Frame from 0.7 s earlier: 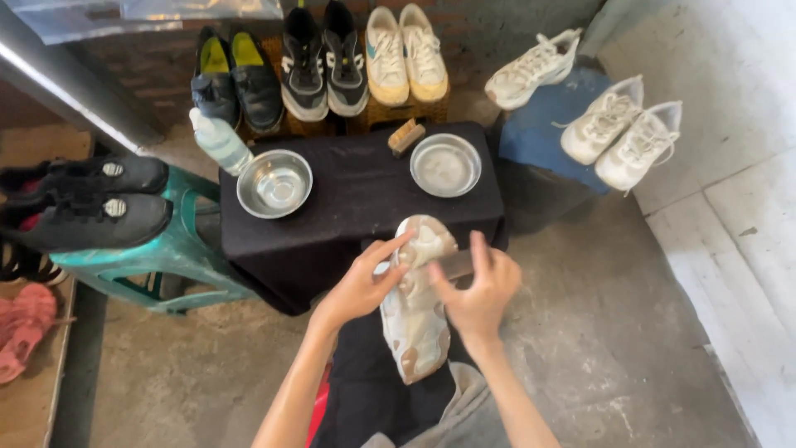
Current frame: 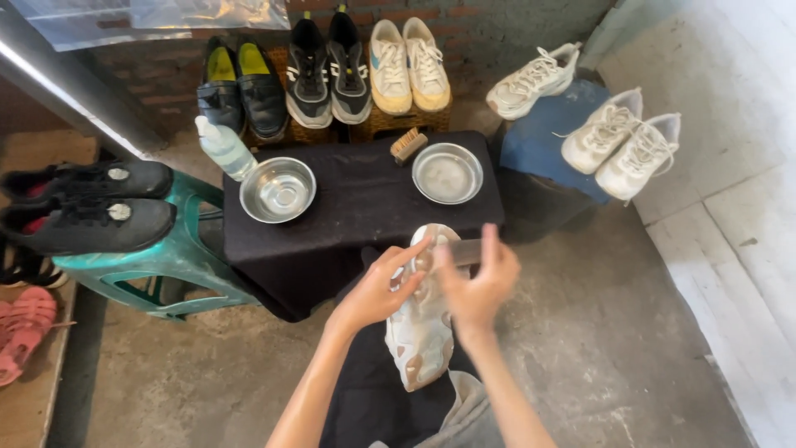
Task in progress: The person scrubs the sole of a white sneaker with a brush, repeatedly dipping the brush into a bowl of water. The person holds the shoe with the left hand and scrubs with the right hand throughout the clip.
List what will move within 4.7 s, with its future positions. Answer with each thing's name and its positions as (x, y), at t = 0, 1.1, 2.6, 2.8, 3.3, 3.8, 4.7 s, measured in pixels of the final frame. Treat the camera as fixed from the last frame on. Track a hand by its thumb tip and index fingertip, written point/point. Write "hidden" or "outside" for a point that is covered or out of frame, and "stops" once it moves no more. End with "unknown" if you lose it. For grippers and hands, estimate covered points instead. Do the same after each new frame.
dark brown scrubbing brush: (465, 253) (464, 245) (427, 264) (435, 244) (444, 220) (425, 249) (444, 205)
left hand: (423, 277)/(427, 242) (415, 279)/(420, 241) (411, 281)/(416, 234) (411, 276)/(416, 232) (406, 274)/(405, 224) (406, 282)/(402, 226) (409, 277)/(399, 223)
right hand: (432, 249)/(482, 225) (440, 242)/(480, 220) (400, 286)/(425, 233) (414, 255)/(437, 207) (422, 233)/(444, 184) (404, 277)/(407, 215) (428, 212)/(427, 197)

